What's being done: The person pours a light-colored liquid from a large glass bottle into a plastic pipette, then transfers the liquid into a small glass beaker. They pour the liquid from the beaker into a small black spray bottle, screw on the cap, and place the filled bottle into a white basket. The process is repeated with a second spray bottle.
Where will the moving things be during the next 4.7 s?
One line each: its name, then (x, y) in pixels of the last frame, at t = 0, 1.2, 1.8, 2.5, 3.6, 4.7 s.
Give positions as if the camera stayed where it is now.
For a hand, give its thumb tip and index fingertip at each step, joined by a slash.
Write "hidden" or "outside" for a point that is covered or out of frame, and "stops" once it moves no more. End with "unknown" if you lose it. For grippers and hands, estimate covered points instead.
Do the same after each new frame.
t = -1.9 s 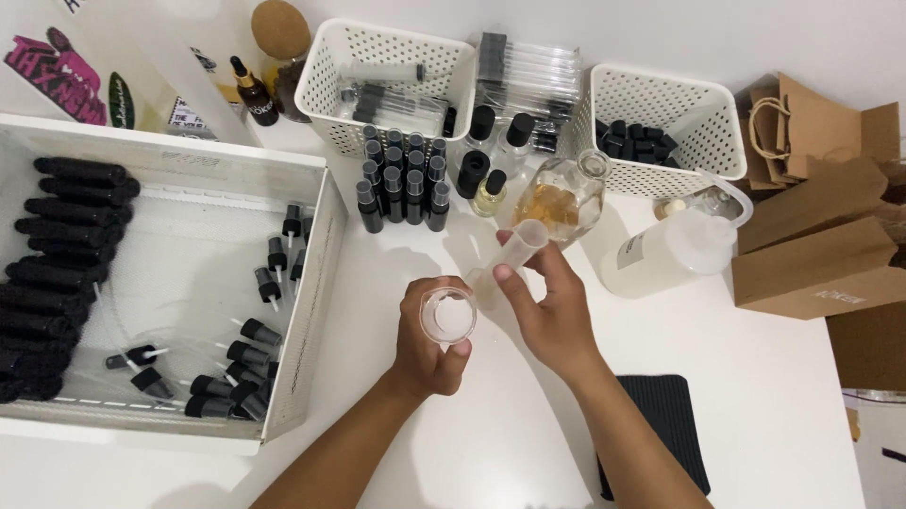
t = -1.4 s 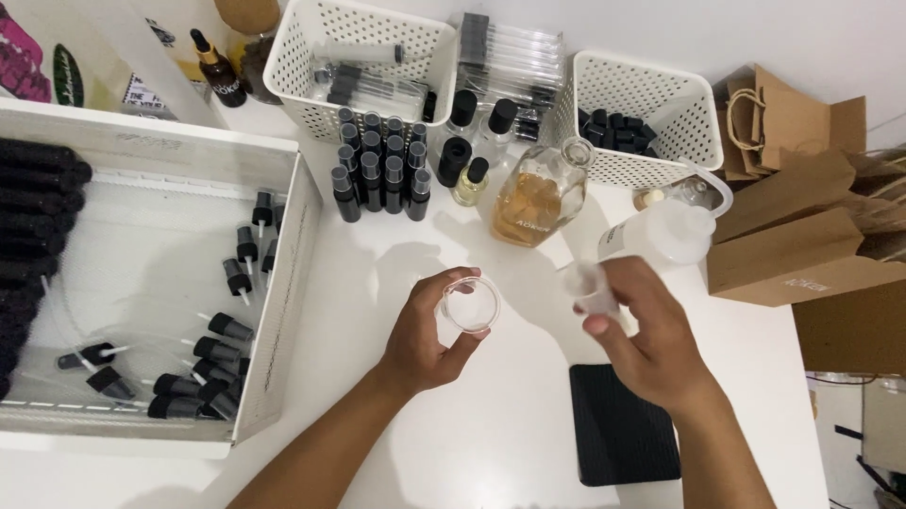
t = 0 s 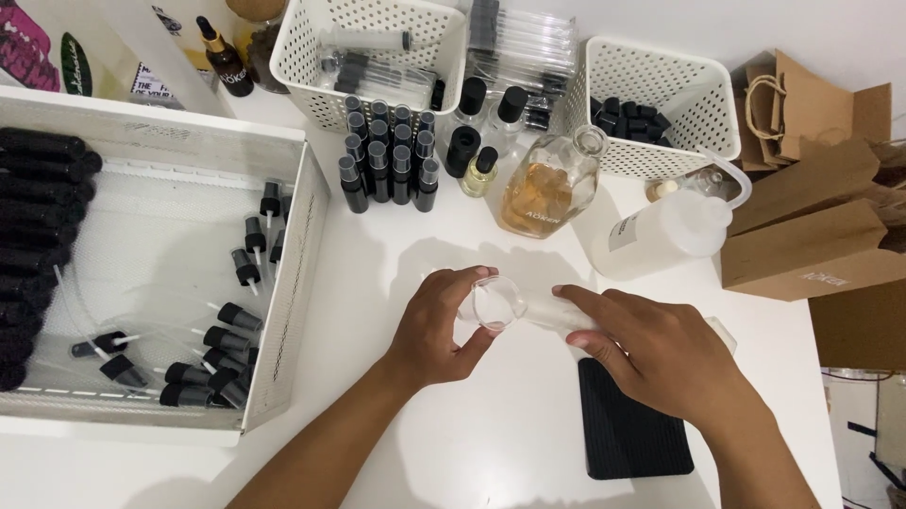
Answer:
plastic graduated cylinder: (580, 317) (586, 314) (604, 303) (608, 302) (615, 303) (621, 295)
right hand: (577, 340)/(565, 294) (583, 338)/(568, 287) (598, 328)/(582, 273) (603, 327)/(588, 273) (615, 328)/(596, 274) (618, 323)/(603, 270)

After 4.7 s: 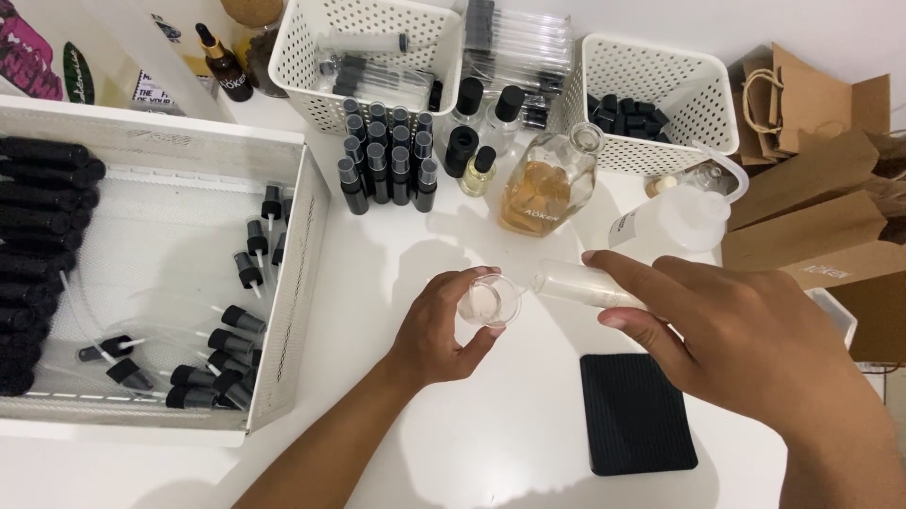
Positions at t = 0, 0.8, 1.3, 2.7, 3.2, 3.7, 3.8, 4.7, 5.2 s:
small glass beaker: (488, 301) (489, 302) (493, 304) (509, 310) (544, 320) (551, 334) (549, 335) (569, 347) (567, 355)
plastic graduated cylinder: (620, 291) (578, 304) (580, 306) (511, 218) stops
left hand: (497, 324)/(482, 276) (500, 325)/(484, 277) (499, 326)/(486, 280) (521, 331)/(508, 280) (264, 352)/(292, 305) (27, 169)/(21, 130) (42, 172)/(26, 131) (78, 174)/(15, 141) (73, 155)/outside
right hand: (618, 319)/(601, 267) (568, 332)/(559, 280) (577, 333)/(567, 281) (491, 334)/(520, 279) (528, 349)/(545, 295) (534, 366)/(552, 307) (533, 368)/(550, 308) (553, 381)/(568, 321) (555, 389)/(567, 326)

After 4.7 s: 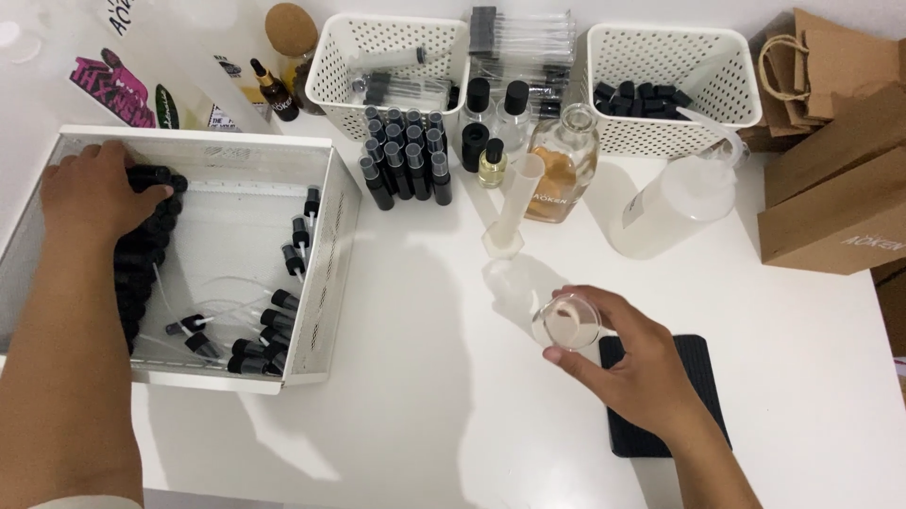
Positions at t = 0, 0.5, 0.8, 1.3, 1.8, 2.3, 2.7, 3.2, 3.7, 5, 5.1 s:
small glass beaker: (566, 321) (567, 330) (571, 334) (567, 341) (567, 333) (554, 337) (558, 333) (559, 325) (556, 313) (542, 308) (540, 311)
small black spray bottle: (142, 175) (138, 175) (213, 197) (256, 231) (368, 272) (399, 278) (413, 276) (435, 274) (436, 257) (443, 259) (443, 260)
left hand: (168, 192)/(126, 168) (164, 177)/(110, 171) (243, 218)/(216, 190) (285, 254)/(262, 230) (362, 294)/(369, 261) (350, 311)/(381, 255) (373, 315)/(400, 307) (437, 290)/(446, 259) (451, 275)/(446, 250) (452, 288)/(447, 262) (452, 288)/(447, 262)
right hand: (551, 353)/(565, 297) (554, 362)/(567, 303) (556, 364)/(570, 308) (552, 371)/(566, 313) (552, 361)/(566, 305) (539, 367)/(548, 312) (544, 363)/(557, 307) (542, 356)/(566, 300) (539, 342)/(561, 288) (529, 337)/(546, 282) (528, 340)/(544, 284)

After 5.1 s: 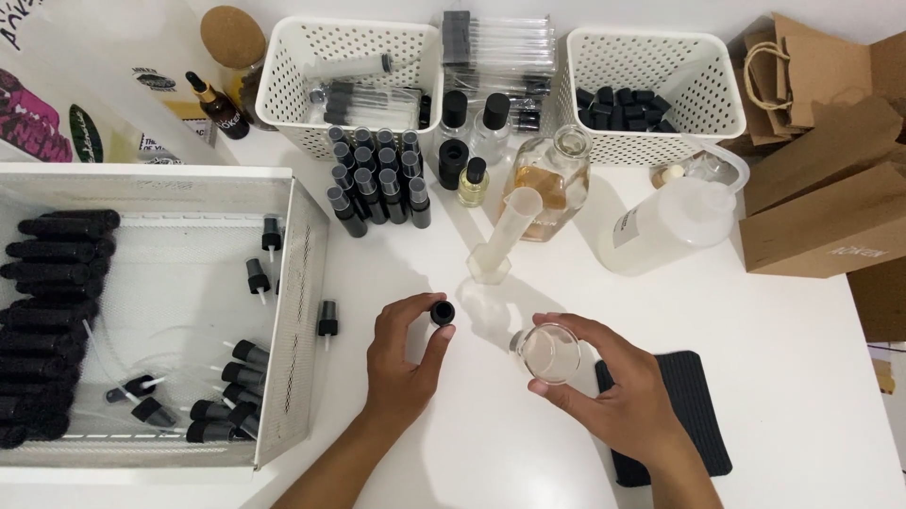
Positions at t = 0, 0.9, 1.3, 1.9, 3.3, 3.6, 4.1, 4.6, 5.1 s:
small black spray bottle: (440, 312) (449, 327) (451, 326) (471, 349) (482, 358) stops
left hand: (446, 329)/(438, 300) (448, 340)/(444, 312) (448, 340)/(446, 311) (467, 360)/(465, 326) (475, 366)/(477, 337) stops
right hand: (535, 384)/(548, 322) (544, 391)/(557, 326) (540, 391)/(552, 330) (555, 381)/(569, 308) (543, 386)/(539, 326) (539, 386)/(536, 328) (535, 382)/(529, 325) stops

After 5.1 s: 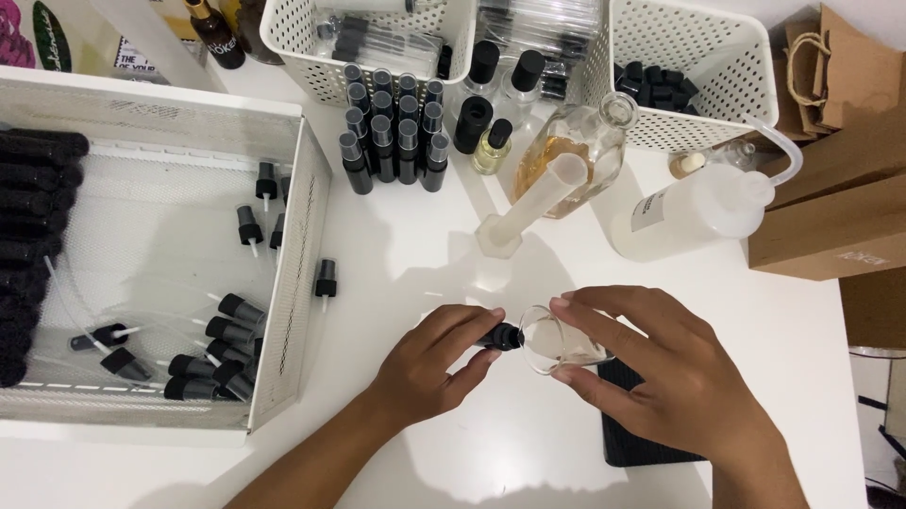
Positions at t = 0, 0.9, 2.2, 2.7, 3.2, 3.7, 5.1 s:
right hand: (559, 365)/(562, 307) (559, 365)/(560, 307) (561, 371)/(572, 324) (559, 373)/(568, 326) (558, 370)/(563, 323) (557, 369)/(561, 323) (545, 368)/(528, 331)

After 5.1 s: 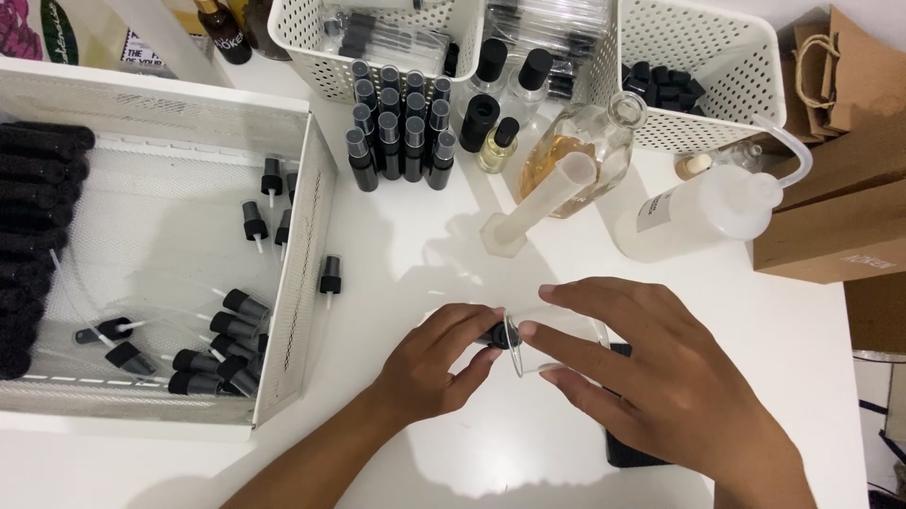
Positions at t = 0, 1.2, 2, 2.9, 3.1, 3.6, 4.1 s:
small glass beaker: (552, 341) (585, 281) stops
small black spray bottle: (495, 334) (469, 314) (477, 313) (477, 313) (477, 313) (487, 322) (541, 337)
black spray cap with tube: (331, 276) (331, 276) (348, 272) (756, 370) (732, 353) (678, 367) (641, 357)
left hand: (490, 345)/(497, 313) (469, 328)/(480, 303) (354, 299)/(357, 286) (497, 363)/(490, 315) (490, 343)/(469, 281) (490, 342)/(494, 309) (531, 362)/(548, 316)
right hand: (549, 368)/(533, 331) (574, 319)/(614, 253) (657, 311)/(674, 287) (764, 374)/(736, 343) (740, 349)/(714, 327) (663, 369)/(663, 343) (631, 363)/(621, 335)

